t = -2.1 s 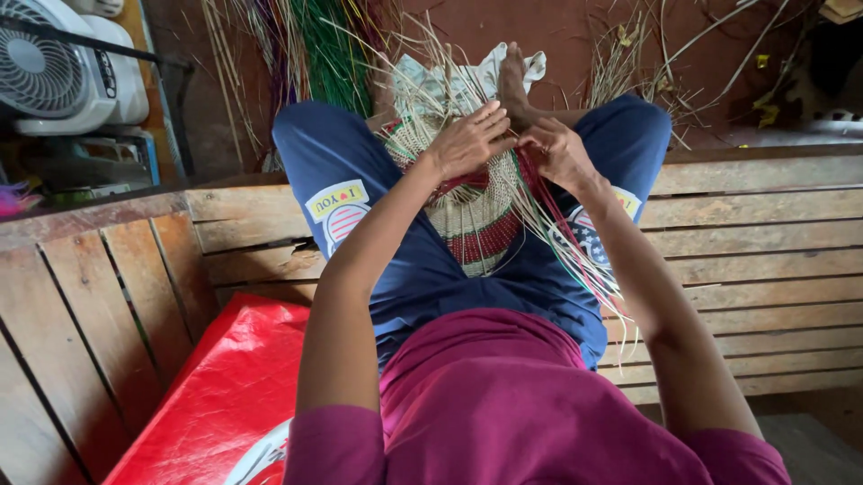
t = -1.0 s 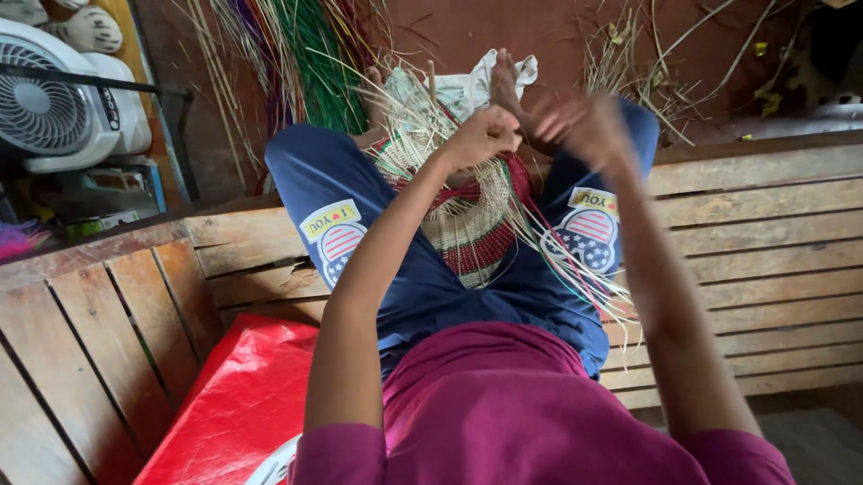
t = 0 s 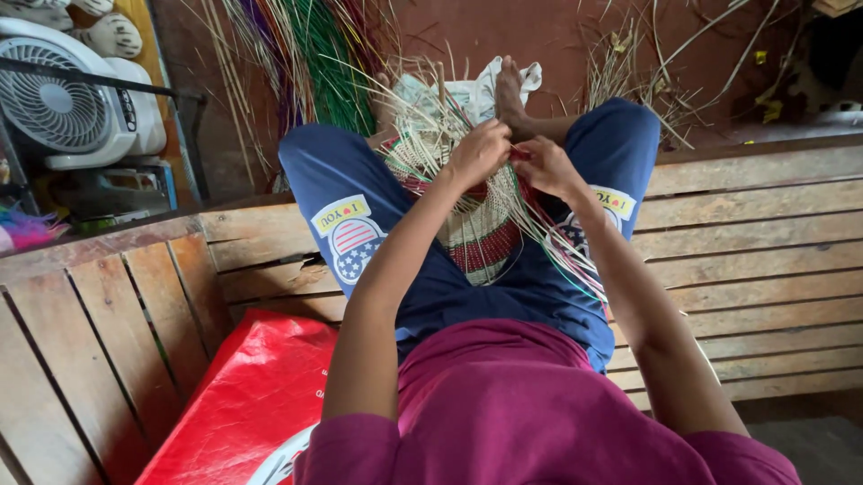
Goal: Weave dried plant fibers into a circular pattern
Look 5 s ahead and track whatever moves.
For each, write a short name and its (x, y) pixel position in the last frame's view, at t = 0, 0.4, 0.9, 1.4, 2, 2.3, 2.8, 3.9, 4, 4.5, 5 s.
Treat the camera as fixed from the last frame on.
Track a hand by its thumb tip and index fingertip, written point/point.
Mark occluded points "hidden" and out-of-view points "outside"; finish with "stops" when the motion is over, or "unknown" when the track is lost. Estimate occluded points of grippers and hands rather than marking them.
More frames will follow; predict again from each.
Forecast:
striped woven basket with loose fiber ends: (472, 210) (471, 209) (475, 207) (473, 209) (472, 212) (469, 211) (464, 209) (445, 203) (453, 204) (451, 208) (453, 216)
left hand: (510, 156)/(501, 156) (520, 144)/(521, 144) (507, 153)/(497, 151) (520, 141)/(518, 141) (514, 154)/(509, 150) (486, 175)/(473, 183) (435, 207)/(433, 212) (431, 207)/(429, 208) (432, 207)/(431, 209) (345, 256)/(352, 250) (285, 231)/(296, 228)
right hand: (513, 164)/(513, 153) (619, 42)/(597, 43) (514, 155)/(514, 141) (618, 52)/(597, 53) (525, 163)/(519, 155) (516, 152)/(515, 143) (500, 157)/(500, 149) (457, 221)/(437, 198) (459, 221)/(442, 202) (463, 224)/(446, 205) (463, 229)/(444, 212)

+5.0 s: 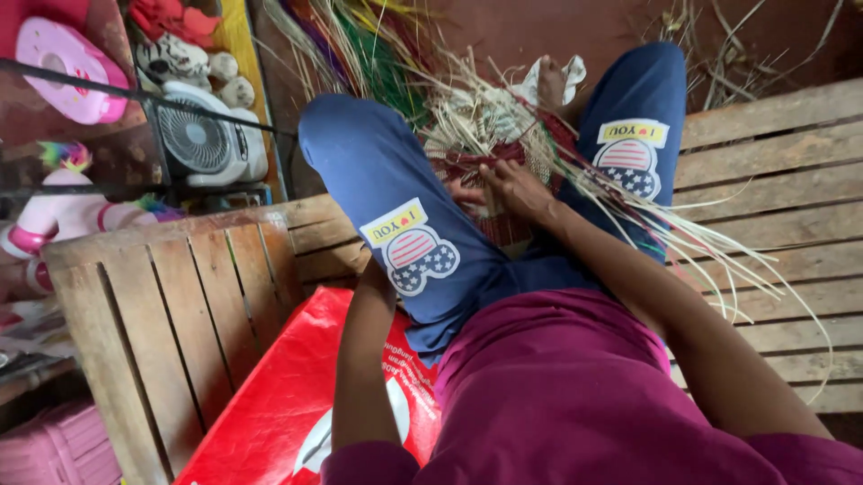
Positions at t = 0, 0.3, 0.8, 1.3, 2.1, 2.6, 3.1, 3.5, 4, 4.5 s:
striped woven basket with loose fiber ends: (488, 175) (492, 178) (485, 177) (482, 161) (497, 152) (495, 153) (489, 146) (507, 172) (498, 169) (492, 170)
left hand: (342, 200)/(351, 197) (360, 210)/(369, 207) (380, 239)/(391, 235) (397, 260)/(395, 260) (474, 45)/(483, 52) (437, 12)/(446, 18) (451, 65)/(451, 79) (505, 138)/(505, 140) (509, 142)/(513, 142) (497, 137)/(505, 135)
right hand: (499, 187)/(478, 170) (498, 191)/(477, 171) (495, 190)/(473, 169) (526, 101)/(528, 101) (529, 114)/(520, 85) (542, 98)/(543, 105) (505, 174)/(499, 176) (560, 215)/(568, 226) (514, 158)/(520, 148) (509, 129)/(510, 132)

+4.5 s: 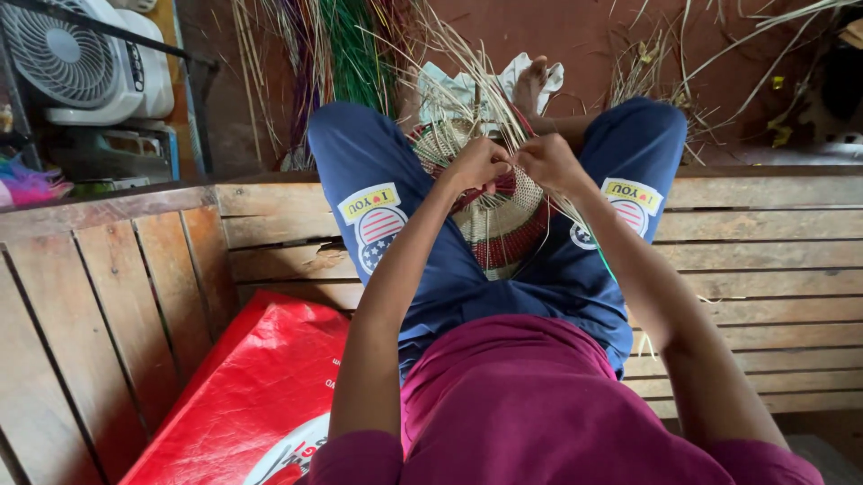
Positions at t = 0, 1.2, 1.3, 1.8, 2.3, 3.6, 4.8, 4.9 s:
left hand: (503, 167)/(510, 165) (513, 165)/(509, 174) (509, 165)/(513, 171) (519, 166)/(515, 162) (512, 159)/(509, 164) (521, 158)/(506, 167) (519, 166)/(506, 182) (522, 166)/(506, 181)
right hand: (516, 160)/(515, 163) (515, 167)/(523, 157) (517, 179)/(534, 170) (523, 155)/(540, 157) (523, 160)/(529, 164) (513, 170)/(524, 158) (530, 166)/(540, 170) (525, 159)/(537, 163)

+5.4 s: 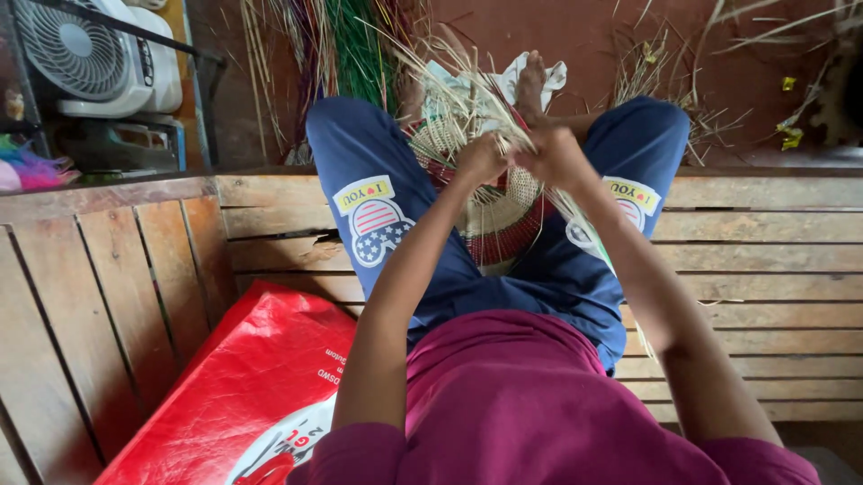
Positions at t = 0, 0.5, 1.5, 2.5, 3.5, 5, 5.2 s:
left hand: (522, 152)/(497, 154) (518, 159)/(504, 159) (521, 154)/(506, 161) (526, 152)/(520, 162) (522, 147)/(521, 153) stops
right hand: (517, 169)/(530, 163) (525, 165)/(541, 159) (523, 159)/(542, 157) (520, 151)/(532, 146) (526, 144)/(537, 138) (519, 141)/(525, 132) (534, 135)/(546, 69)

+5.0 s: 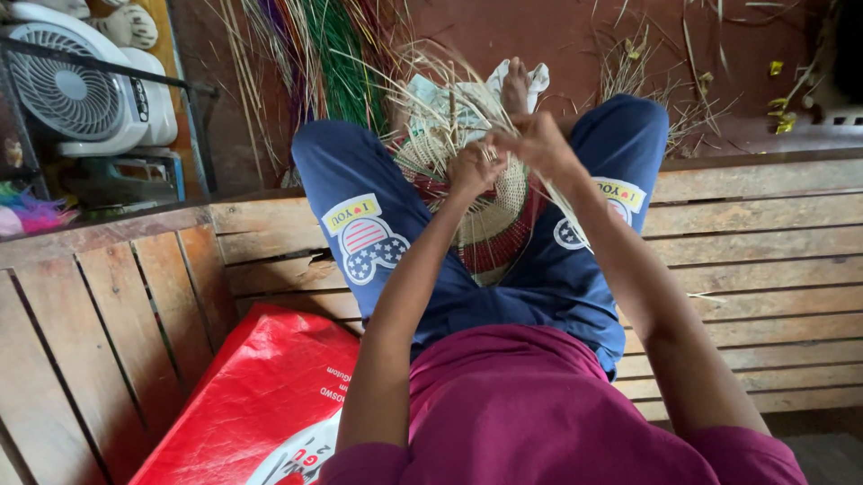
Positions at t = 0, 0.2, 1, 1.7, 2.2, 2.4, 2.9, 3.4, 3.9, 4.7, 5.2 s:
right hand: (499, 153)/(505, 144) (514, 145)/(517, 82) (508, 144)/(519, 136) (514, 158)/(538, 162) (506, 154)/(515, 149) (515, 167)/(530, 162) (515, 136)/(532, 140) (526, 168)/(538, 162) (529, 167)/(546, 168) (511, 140)/(517, 138) (523, 164)/(541, 159)

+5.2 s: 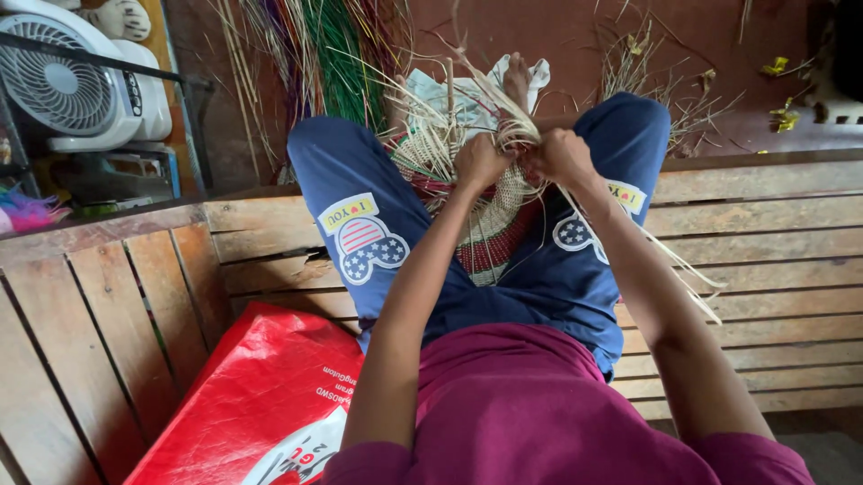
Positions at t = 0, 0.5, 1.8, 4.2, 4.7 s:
right hand: (524, 163)/(543, 159) (517, 140)/(533, 135) (537, 155)/(543, 153) (605, 233)/(602, 228) (682, 360)/(617, 344)

